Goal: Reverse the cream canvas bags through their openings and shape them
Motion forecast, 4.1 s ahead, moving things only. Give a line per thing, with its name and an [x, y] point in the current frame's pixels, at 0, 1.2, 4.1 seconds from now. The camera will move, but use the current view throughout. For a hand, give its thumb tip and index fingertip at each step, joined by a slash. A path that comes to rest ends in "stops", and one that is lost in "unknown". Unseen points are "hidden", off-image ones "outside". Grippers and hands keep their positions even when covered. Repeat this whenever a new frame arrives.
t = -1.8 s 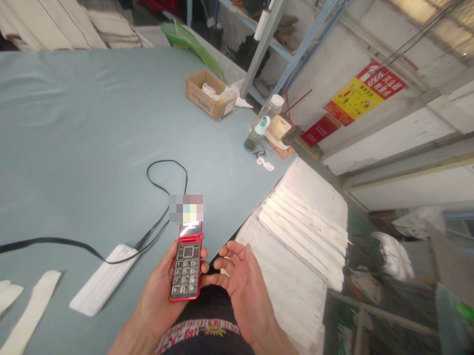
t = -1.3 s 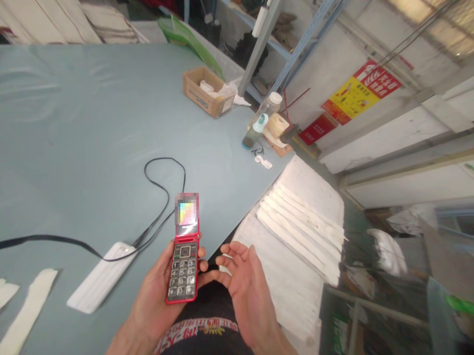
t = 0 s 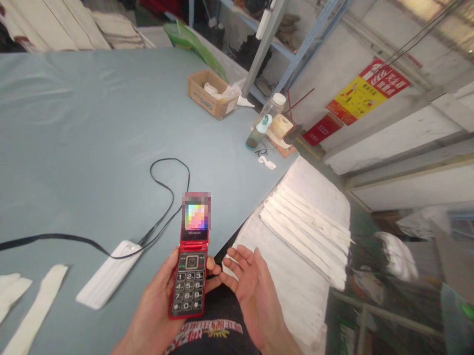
red flip phone: [193, 256] [193, 261] [202, 263]
left hand: [187, 252]/[204, 255] [189, 255]/[206, 261] [198, 255]/[212, 262]
right hand: [255, 246]/[237, 251] [258, 251]/[239, 255] [216, 213]/[213, 226]

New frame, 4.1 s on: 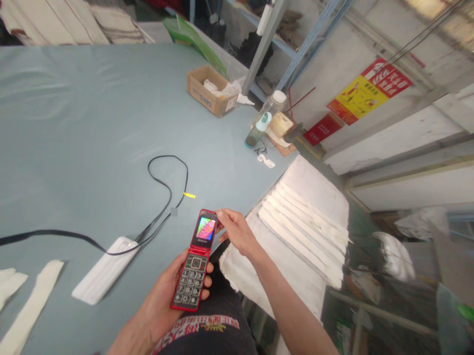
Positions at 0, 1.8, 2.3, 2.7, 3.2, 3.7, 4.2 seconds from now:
red flip phone: [197, 260] [194, 263] [213, 238] [223, 232] [236, 210] [236, 202] [237, 184]
left hand: [194, 252]/[207, 259] [195, 240]/[200, 236] [181, 237]/[200, 231] [171, 239]/[191, 232] [167, 244]/[185, 236] [164, 246]/[181, 237] [154, 250]/[174, 240]
right hand: [212, 210]/[209, 223] [192, 279]/[198, 258] [213, 239]/[198, 248] [223, 231]/[213, 234] [233, 207]/[228, 211] [235, 201]/[232, 203] [235, 182]/[235, 185]

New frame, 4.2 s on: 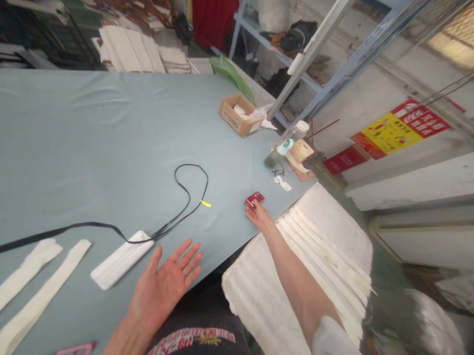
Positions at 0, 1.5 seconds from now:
left hand: [169, 248]/[186, 242] [176, 280]/[190, 282]
right hand: [251, 198]/[250, 200] [204, 260]/[204, 260]

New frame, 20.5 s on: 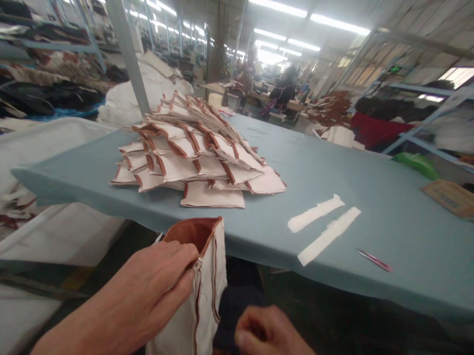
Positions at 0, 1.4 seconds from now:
cream canvas bag with brown trim: [191, 291] [214, 327]
left hand: [197, 275]/[192, 288] [203, 292]/[199, 313]
right hand: [232, 339]/[238, 352] [208, 316]/[230, 309]

